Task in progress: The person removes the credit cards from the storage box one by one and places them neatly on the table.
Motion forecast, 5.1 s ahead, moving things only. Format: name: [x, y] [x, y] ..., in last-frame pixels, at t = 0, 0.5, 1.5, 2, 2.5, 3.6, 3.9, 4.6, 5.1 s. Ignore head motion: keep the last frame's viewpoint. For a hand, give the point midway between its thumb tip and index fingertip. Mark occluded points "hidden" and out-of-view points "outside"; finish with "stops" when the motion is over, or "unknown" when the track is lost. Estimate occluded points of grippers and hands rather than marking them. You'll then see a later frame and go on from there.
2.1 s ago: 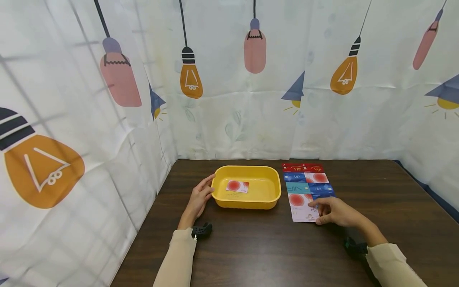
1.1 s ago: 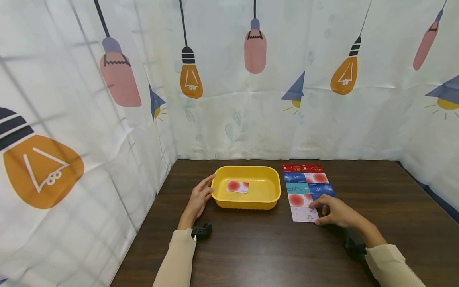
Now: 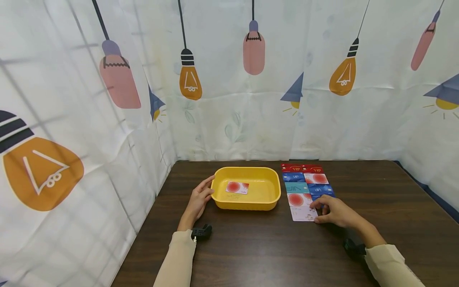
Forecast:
right hand: [308, 217] [307, 213] [253, 189] [240, 184] [237, 185] [238, 192] [240, 192] [241, 189] [235, 193]

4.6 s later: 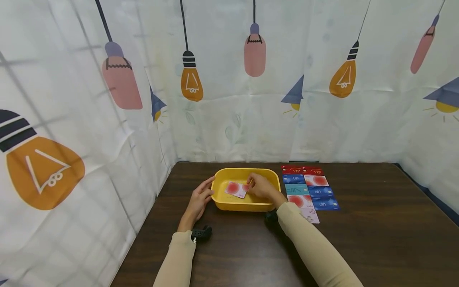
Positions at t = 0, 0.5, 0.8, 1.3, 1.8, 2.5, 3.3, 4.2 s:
white card with red circle: [237, 189] [234, 191] [235, 191] [237, 190] [236, 186] [240, 179] [272, 181] [303, 189]
right hand: [241, 190] [235, 194] [235, 197] [237, 193] [235, 192] [238, 180] [274, 181] [305, 189]

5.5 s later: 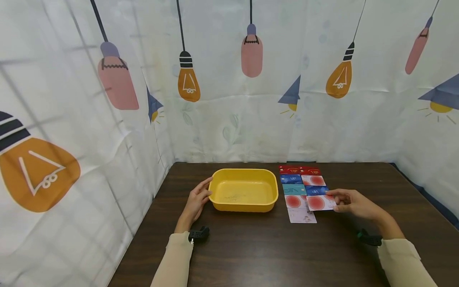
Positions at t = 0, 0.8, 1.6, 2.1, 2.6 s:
white card with red circle: [321, 203] [325, 211] [329, 217] stops
right hand: [326, 202] [329, 211] [334, 217] stops

